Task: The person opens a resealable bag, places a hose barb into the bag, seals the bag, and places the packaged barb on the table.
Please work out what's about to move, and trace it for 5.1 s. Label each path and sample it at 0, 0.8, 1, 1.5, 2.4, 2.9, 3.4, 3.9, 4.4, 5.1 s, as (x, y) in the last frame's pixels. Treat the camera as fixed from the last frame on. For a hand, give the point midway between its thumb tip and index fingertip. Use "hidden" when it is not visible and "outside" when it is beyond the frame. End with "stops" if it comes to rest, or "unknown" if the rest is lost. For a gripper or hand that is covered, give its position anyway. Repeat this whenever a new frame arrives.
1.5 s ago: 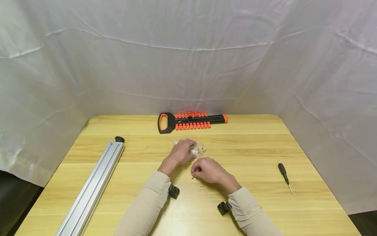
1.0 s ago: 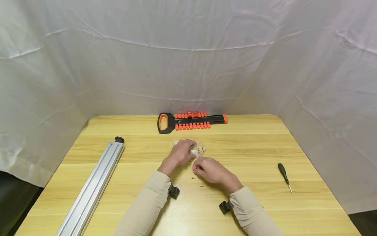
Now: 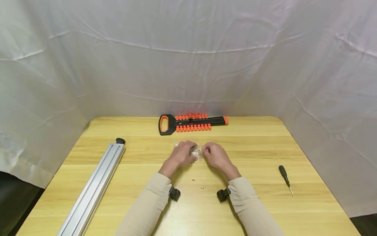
small metal hose barb: (194, 180) (194, 180) (194, 180) (194, 180) (193, 180) (200, 166) (202, 154) (200, 152) hidden hidden
right hand: (204, 152) (205, 157) (202, 162) (198, 172) (195, 179) (201, 166) (204, 155) (203, 150) (207, 154) (204, 175)

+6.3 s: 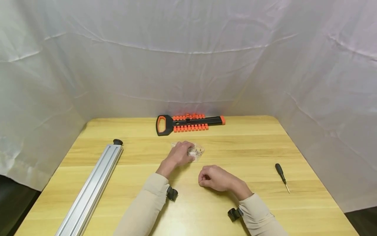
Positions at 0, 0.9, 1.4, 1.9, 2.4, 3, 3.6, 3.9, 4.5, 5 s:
clear resealable plastic bag: (194, 152) (194, 152) (193, 152) (191, 153) (184, 151) (185, 157) (191, 161) (194, 158) (195, 156) (194, 151)
small metal hose barb: (200, 186) (198, 151) hidden hidden hidden hidden hidden hidden hidden hidden
left hand: (196, 151) (196, 151) (195, 151) (192, 148) (175, 142) (172, 153) (176, 169) (181, 170) (183, 170) (186, 152)
right hand: (201, 183) (201, 150) (199, 150) (196, 155) (196, 156) (199, 153) (202, 148) (204, 144) (206, 142) (206, 141)

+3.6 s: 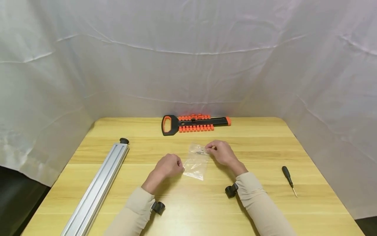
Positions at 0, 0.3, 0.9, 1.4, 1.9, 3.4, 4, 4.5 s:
clear resealable plastic bag: (196, 162) (200, 159) (201, 156) (200, 151) (200, 154) (201, 152) (202, 153) (200, 157)
left hand: (181, 169) (186, 170) (189, 170) (192, 153) (190, 145) (191, 141) (195, 143) (197, 144)
right hand: (207, 149) (209, 144) (212, 143) (212, 142) (212, 142) (209, 141) (205, 143) (201, 145)

